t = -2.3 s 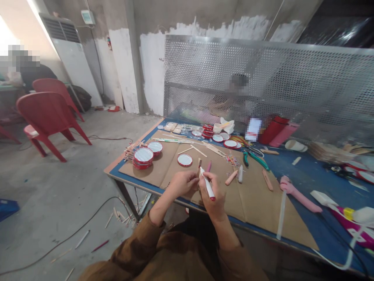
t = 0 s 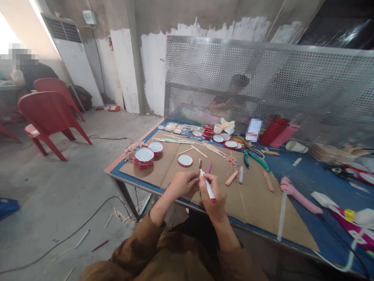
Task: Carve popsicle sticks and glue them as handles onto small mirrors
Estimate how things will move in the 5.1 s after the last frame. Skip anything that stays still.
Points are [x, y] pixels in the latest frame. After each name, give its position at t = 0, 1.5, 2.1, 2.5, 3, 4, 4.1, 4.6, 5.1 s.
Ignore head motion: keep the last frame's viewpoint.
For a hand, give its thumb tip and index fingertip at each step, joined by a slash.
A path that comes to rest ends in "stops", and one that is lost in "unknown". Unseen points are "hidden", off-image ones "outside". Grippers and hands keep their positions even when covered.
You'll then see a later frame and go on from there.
white marker with red end: [209, 187] [210, 187] [210, 189] [209, 187] [210, 188] [214, 179] [216, 176] [226, 166] [225, 166]
right hand: [203, 180]/[203, 177] [204, 178]/[205, 175] [204, 180]/[203, 177] [203, 180]/[203, 176] [203, 180]/[203, 176] [208, 176]/[208, 170] [209, 175]/[210, 168] [222, 162]/[221, 157] [220, 161]/[219, 159]

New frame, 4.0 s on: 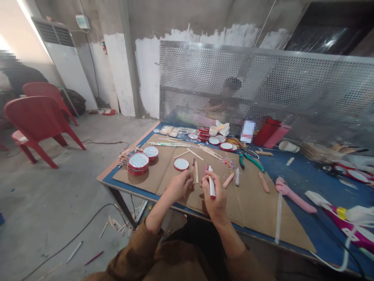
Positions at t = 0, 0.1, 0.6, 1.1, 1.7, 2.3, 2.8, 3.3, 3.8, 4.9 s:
popsicle stick with red coloring: [193, 166] [194, 166] [195, 168] [195, 169] [206, 166] [204, 169] stops
white marker with red end: [211, 183] [212, 180] [222, 169] [221, 169] [223, 168] [222, 168] [224, 168] [224, 169] [222, 169] [217, 193]
left hand: [191, 180]/[192, 182] [192, 182]/[193, 182] [193, 182]/[193, 187] [193, 181]/[193, 187] [206, 177]/[203, 184] [206, 179]/[203, 185] [206, 180]/[202, 186] [206, 181]/[203, 187] [206, 182]/[202, 188] [204, 185]/[205, 180]
right hand: [204, 181]/[204, 174] [205, 179]/[206, 172] [218, 165]/[217, 160] [216, 164]/[215, 162] [221, 163]/[219, 161] [220, 162]/[219, 160] [221, 163]/[219, 163] [221, 163]/[219, 163] [218, 164]/[219, 162] [211, 189]/[206, 186]

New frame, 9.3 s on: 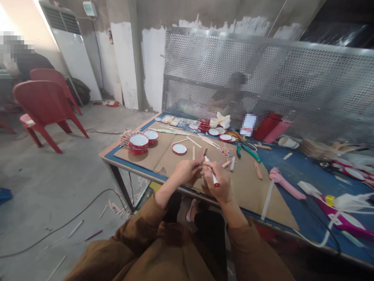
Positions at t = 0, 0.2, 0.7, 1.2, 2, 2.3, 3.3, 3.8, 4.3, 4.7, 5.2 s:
white marker with red end: [213, 174] [213, 174] [213, 173] [213, 173] [213, 174] [213, 174] [213, 173] [210, 173] [229, 167] [241, 170] [241, 170]
right hand: [207, 169]/[203, 166] [207, 169]/[203, 166] [206, 169]/[203, 166] [207, 169]/[203, 166] [207, 168]/[203, 166] [207, 169]/[203, 165] [207, 168]/[204, 166] [206, 169]/[202, 166] [225, 166]/[223, 160] [249, 164]/[243, 159] [244, 161]/[242, 162]

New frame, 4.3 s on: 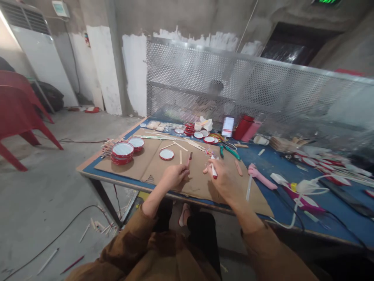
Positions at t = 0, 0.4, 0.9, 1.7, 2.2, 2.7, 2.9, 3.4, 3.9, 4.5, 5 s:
white marker with red end: [213, 168] [223, 169] stops
grey marker: [216, 164] [216, 164] [216, 164] [215, 160] [206, 179] stops
right hand: [210, 168]/[207, 162] [230, 163]/[225, 159] [226, 160]/[224, 162] [212, 160]/[208, 155] [203, 174]/[203, 167] unknown

